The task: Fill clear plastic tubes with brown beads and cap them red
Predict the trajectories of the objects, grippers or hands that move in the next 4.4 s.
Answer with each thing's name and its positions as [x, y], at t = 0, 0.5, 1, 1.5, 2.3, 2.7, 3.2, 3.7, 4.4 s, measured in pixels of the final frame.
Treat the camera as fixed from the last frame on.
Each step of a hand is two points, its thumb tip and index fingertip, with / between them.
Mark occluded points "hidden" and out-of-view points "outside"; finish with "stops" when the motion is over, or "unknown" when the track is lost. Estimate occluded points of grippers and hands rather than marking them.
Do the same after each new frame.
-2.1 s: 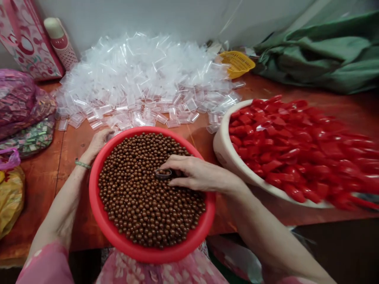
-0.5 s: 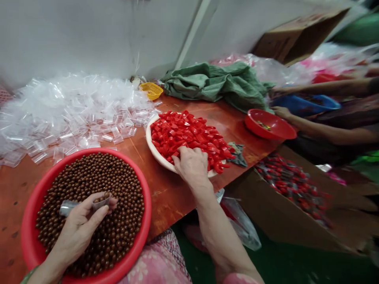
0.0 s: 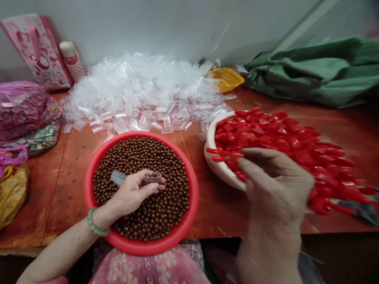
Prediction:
clear plastic tube: [152, 179] [144, 176] [141, 177] [136, 176] [137, 181] [141, 181] [144, 181] [144, 179] [138, 179]
red plastic cap: [232, 157] [155, 176] [161, 177] [161, 177] [147, 182] [154, 184] [148, 175] [149, 167] [141, 171]
left hand: [163, 186]/[162, 180] [156, 181]/[156, 176] [158, 188]/[151, 179] [156, 186]/[147, 176] [158, 190]/[146, 179] [154, 190]/[150, 182] [155, 187]/[151, 186] [153, 184]/[151, 183] [149, 183]/[148, 185]
right hand: [233, 160]/[238, 154] [153, 185]/[152, 154] [159, 181]/[166, 168] [161, 175]/[159, 166] [150, 186]/[138, 173] [157, 185]/[149, 175] [154, 174]/[143, 169] [156, 169]/[148, 160] [138, 189]/[137, 168]

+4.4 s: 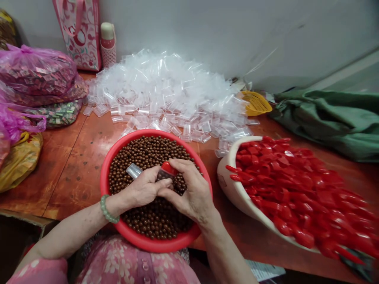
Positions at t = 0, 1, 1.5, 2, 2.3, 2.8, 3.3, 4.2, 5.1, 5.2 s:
clear plastic tube: [164, 175] [153, 194] hidden hidden hidden hidden hidden hidden hidden hidden
clear plastic tube: [134, 170] [134, 170] [135, 170] [134, 172] [139, 175] [148, 181] [158, 188] [142, 165] stops
red plastic cap: [169, 167] [151, 181] [67, 231] hidden hidden hidden hidden hidden hidden hidden
left hand: [176, 181]/[172, 183] [154, 169]/[159, 177] [80, 210]/[94, 198] [65, 200]/[64, 182] [137, 186]/[147, 183] [140, 189]/[149, 180] [150, 185]/[162, 173] [152, 177]/[149, 167] [156, 183]/[153, 162] [157, 184]/[152, 162]
right hand: [161, 185]/[167, 163] [152, 198]/[153, 172] [135, 200]/[132, 182] [136, 178]/[130, 167] [143, 183]/[141, 179] [150, 183]/[148, 186] [148, 173]/[146, 182] unknown

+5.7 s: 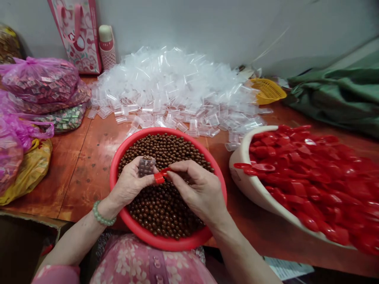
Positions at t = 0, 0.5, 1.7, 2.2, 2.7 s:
red plastic cap: [160, 177] [154, 182] [165, 162] [150, 161] [147, 161]
right hand: [170, 174]/[168, 171] [160, 183]/[153, 177] [168, 165]/[163, 160] [153, 163]/[150, 159] [142, 181]/[145, 155]

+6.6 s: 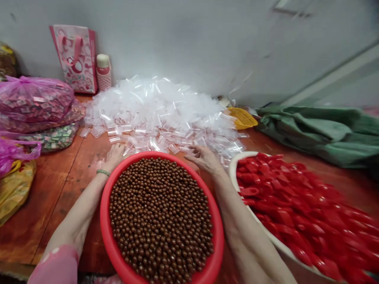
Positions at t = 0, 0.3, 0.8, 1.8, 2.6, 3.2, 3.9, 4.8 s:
clear plastic tube: [189, 153] [185, 162] [151, 195] [157, 196] [162, 187] [161, 188] [162, 187] [166, 185]
clear plastic tube: [127, 149] [131, 144] [109, 154] [146, 196] [150, 191] [153, 187] hidden [156, 186]
left hand: [131, 154]/[128, 150] [132, 157]/[134, 153] [115, 158]/[114, 151] [144, 201]/[154, 173] [146, 192]/[151, 191] [157, 201]/[159, 183] [137, 190]/[138, 190] [160, 198]/[161, 184]
right hand: [184, 156]/[185, 149] [180, 169]/[180, 155] [147, 200]/[154, 197] [164, 200]/[157, 194] [170, 190]/[162, 187] [172, 193]/[166, 193] [162, 192]/[161, 188] [163, 197]/[161, 181]

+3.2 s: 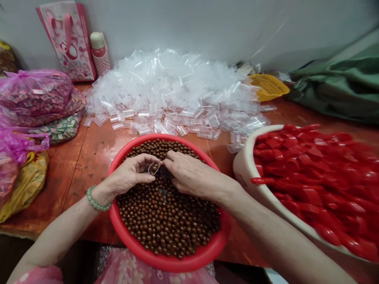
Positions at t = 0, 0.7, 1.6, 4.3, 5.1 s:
clear plastic tube: [165, 170] [166, 168] [169, 165] [172, 162] [172, 162]
clear plastic tube: [153, 168] hidden [156, 166] [170, 166] [159, 170]
left hand: [157, 181]/[160, 164] [140, 173]/[141, 173] [160, 178]/[161, 165] [174, 178]/[178, 160] [168, 188]/[170, 160]
right hand: [175, 173]/[169, 174] [165, 173]/[164, 170] [164, 177]/[163, 162] [208, 185]/[203, 182] unknown

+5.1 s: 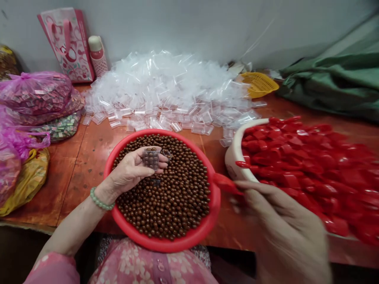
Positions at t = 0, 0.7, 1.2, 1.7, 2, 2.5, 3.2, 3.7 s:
clear plastic tube: [151, 159] [149, 164] [149, 166] [152, 174] [152, 170] [148, 171] stops
red plastic cap: hidden [162, 167] [167, 164] [155, 166] [163, 167] [149, 162] stops
left hand: [158, 173]/[161, 150] [165, 176]/[158, 160] [158, 173]/[158, 165] [163, 179]/[164, 178] [159, 177]/[161, 173] [162, 177]/[161, 173] [157, 172]/[157, 176] [160, 174]/[159, 175]

